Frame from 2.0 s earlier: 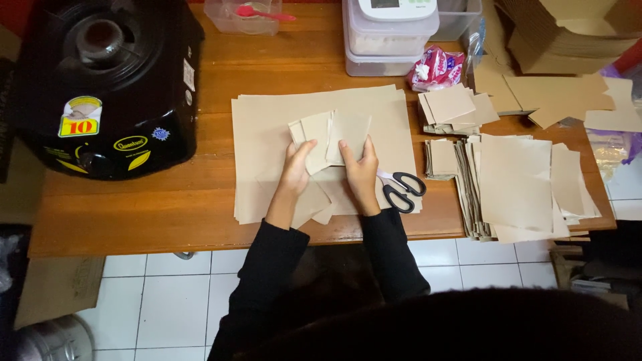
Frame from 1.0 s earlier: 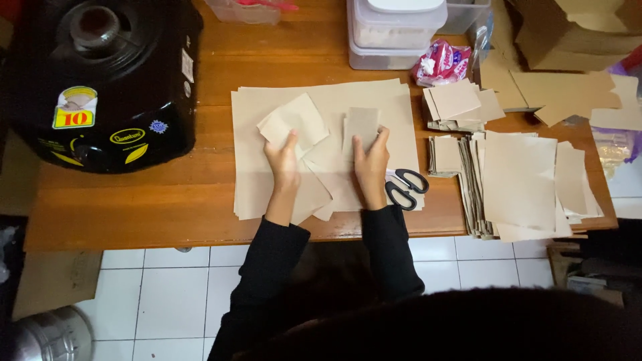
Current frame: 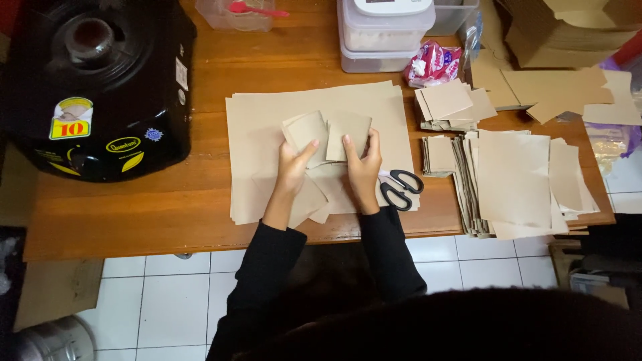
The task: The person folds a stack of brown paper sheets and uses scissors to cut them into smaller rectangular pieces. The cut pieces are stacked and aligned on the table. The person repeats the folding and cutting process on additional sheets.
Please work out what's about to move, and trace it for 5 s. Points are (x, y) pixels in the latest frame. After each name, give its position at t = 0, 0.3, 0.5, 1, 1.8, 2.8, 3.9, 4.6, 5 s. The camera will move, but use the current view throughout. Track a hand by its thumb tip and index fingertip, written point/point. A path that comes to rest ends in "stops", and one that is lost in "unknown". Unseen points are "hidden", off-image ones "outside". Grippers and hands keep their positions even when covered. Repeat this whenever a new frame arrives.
stack of small brown paper pieces: (327, 136) (322, 140) (321, 139) (325, 135) (320, 136) (323, 128) (322, 143) (326, 135) (314, 139)
left hand: (321, 138)/(310, 125) (326, 141)/(307, 126) (327, 140)/(311, 126) (321, 135)/(311, 126) (306, 134)/(287, 126) (295, 133)/(280, 127) (308, 141)/(294, 131) (317, 135)/(305, 130) (318, 136)/(301, 125)
right hand: (344, 134)/(357, 126) (329, 140)/(337, 137) (333, 140)/(342, 136) (338, 136)/(351, 131) (327, 144)/(338, 135) (352, 133)/(366, 130) (365, 139)/(372, 139) (342, 136)/(359, 127) (342, 136)/(365, 115)

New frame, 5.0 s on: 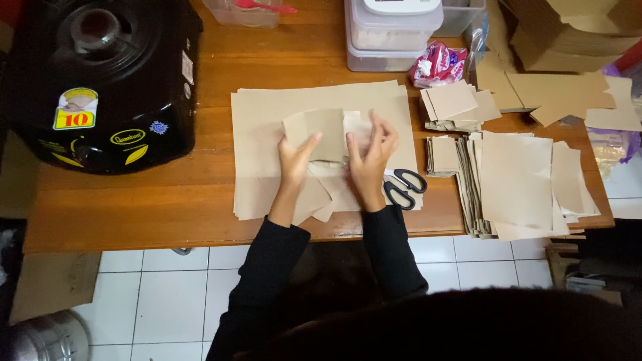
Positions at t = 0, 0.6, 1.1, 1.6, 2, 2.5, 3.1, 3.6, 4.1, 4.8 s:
stack of small brown paper pieces: (319, 135) (317, 136) (327, 133) (327, 132) (331, 131) (331, 132) (331, 133) (330, 130) (331, 131) (327, 136)
left hand: (323, 132)/(307, 122) (325, 134)/(309, 122) (330, 136)/(319, 126) (330, 134)/(316, 122) (322, 127)/(315, 122) (316, 130)/(307, 123) (321, 132)/(301, 117) (312, 136)/(292, 116) (335, 145)/(300, 110) (325, 145)/(302, 121)
right hand: (348, 133)/(372, 112) (348, 136)/(361, 119) (332, 140)/(346, 131) (333, 136)/(350, 126) (342, 134)/(358, 123) (340, 135)/(353, 125) (345, 135)/(354, 129) (331, 141)/(359, 119) (324, 148)/(346, 125) (335, 143)/(351, 124)

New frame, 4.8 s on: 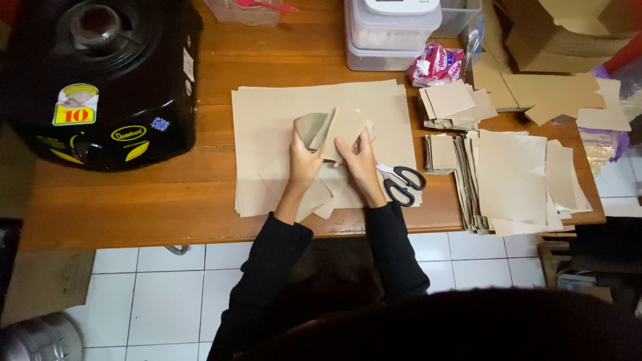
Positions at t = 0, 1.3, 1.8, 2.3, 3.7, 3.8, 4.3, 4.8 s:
left hand: (328, 140)/(305, 116) (332, 138)/(315, 120) (324, 133)/(312, 118) (329, 134)/(318, 119) (314, 131)/(308, 122) (318, 131)/(310, 122) (304, 130)/(294, 117) (329, 135)/(320, 117)
right hand: (338, 138)/(353, 119) (333, 140)/(356, 114) (332, 141)/(354, 121) (349, 132)/(361, 121) (347, 133)/(371, 126) (341, 137)/(366, 128) (336, 126)/(350, 118) (337, 138)/(359, 114)

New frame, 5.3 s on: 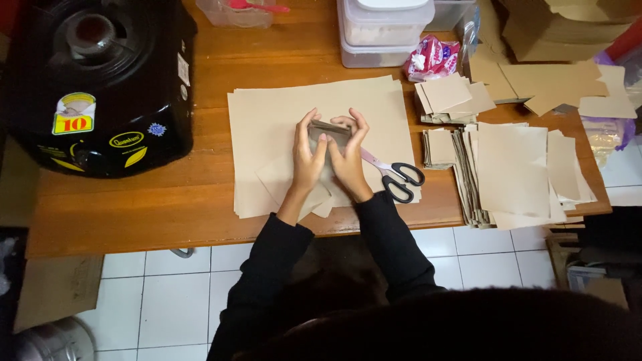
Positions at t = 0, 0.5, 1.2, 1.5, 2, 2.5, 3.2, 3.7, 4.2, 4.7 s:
stack of small brown paper pieces: (329, 132) (329, 130) (332, 130) (364, 140) (461, 86) (446, 93) (456, 99) (470, 97) (484, 91) (459, 98)
left hand: (323, 135)/(315, 111) (326, 137)/(314, 109) (316, 130)/(316, 116) (347, 137)/(357, 121) (433, 97)/(428, 82) (429, 94)/(408, 74) (430, 102)/(429, 100) (443, 107)/(440, 91) (445, 93)/(439, 73) (423, 101)/(432, 93)
right hand: (328, 139)/(352, 110) (331, 141)/(340, 119) (334, 134)/(350, 111) (378, 144)/(381, 132) (482, 97)/(494, 83) (478, 93)/(499, 88) (465, 97)/(490, 102) (464, 104)/(498, 99) (480, 97)/(504, 89) (451, 98)/(490, 98)

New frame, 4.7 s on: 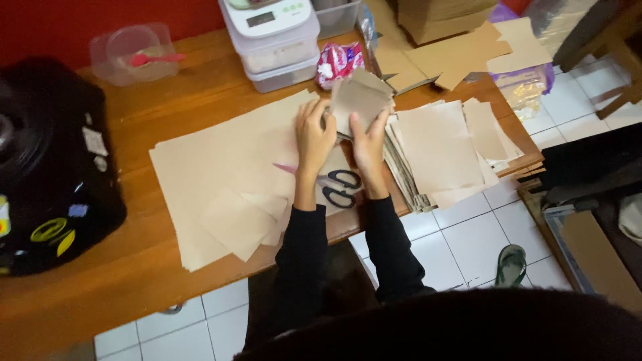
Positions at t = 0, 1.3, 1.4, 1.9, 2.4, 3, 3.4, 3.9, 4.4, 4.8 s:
stack of small brown paper pieces: (359, 102) (374, 102) (377, 98) (380, 93) (375, 84) (326, 123) (328, 132) (385, 97) stops
left hand: (327, 113)/(334, 103) (350, 85)/(348, 76) (360, 85)/(354, 74) (370, 103)/(364, 93) (361, 84)/(361, 76) (295, 110)/(306, 101) (298, 120)/(319, 108) (368, 78)/(368, 69) (371, 95)/(369, 91) (369, 104)/(369, 88)
right hand: (349, 105)/(388, 93) (372, 114)/(390, 103) (373, 108)/(390, 101) (374, 98)/(398, 98) (375, 94)/(388, 91) (331, 124)/(341, 108) (328, 134)/(341, 119) (372, 108)/(399, 99) (374, 108)/(401, 104) (373, 103)/(410, 101)

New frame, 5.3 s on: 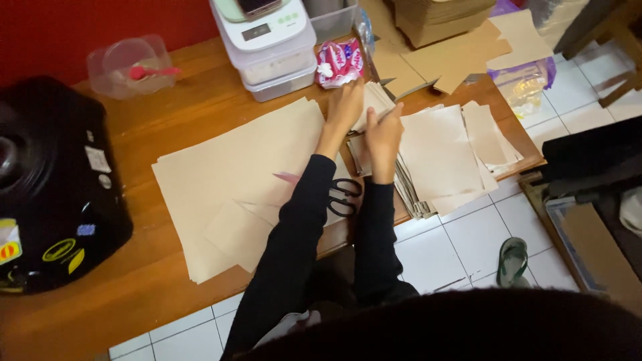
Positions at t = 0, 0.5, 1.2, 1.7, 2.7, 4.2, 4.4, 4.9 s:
stack of small brown paper pieces: (374, 103) (358, 101) stops
stack of medium brown paper pieces: (241, 234) (261, 209) (240, 215) (258, 194) (255, 200) (263, 194) (262, 192) (266, 187)
left hand: (358, 92)/(360, 89) (226, 206)/(223, 196) (231, 260)/(207, 249) (221, 220)/(216, 210) (225, 224)/(218, 212) (237, 217)/(224, 207) (241, 214)/(226, 205) (231, 215)/(215, 203)
right hand: (372, 107)/(402, 101) (270, 206)/(270, 190) (241, 222)/(246, 209) (266, 207)/(267, 192) (248, 220)/(247, 202) (260, 212)/(264, 202) (259, 214)/(262, 205) (278, 199)/(277, 192)

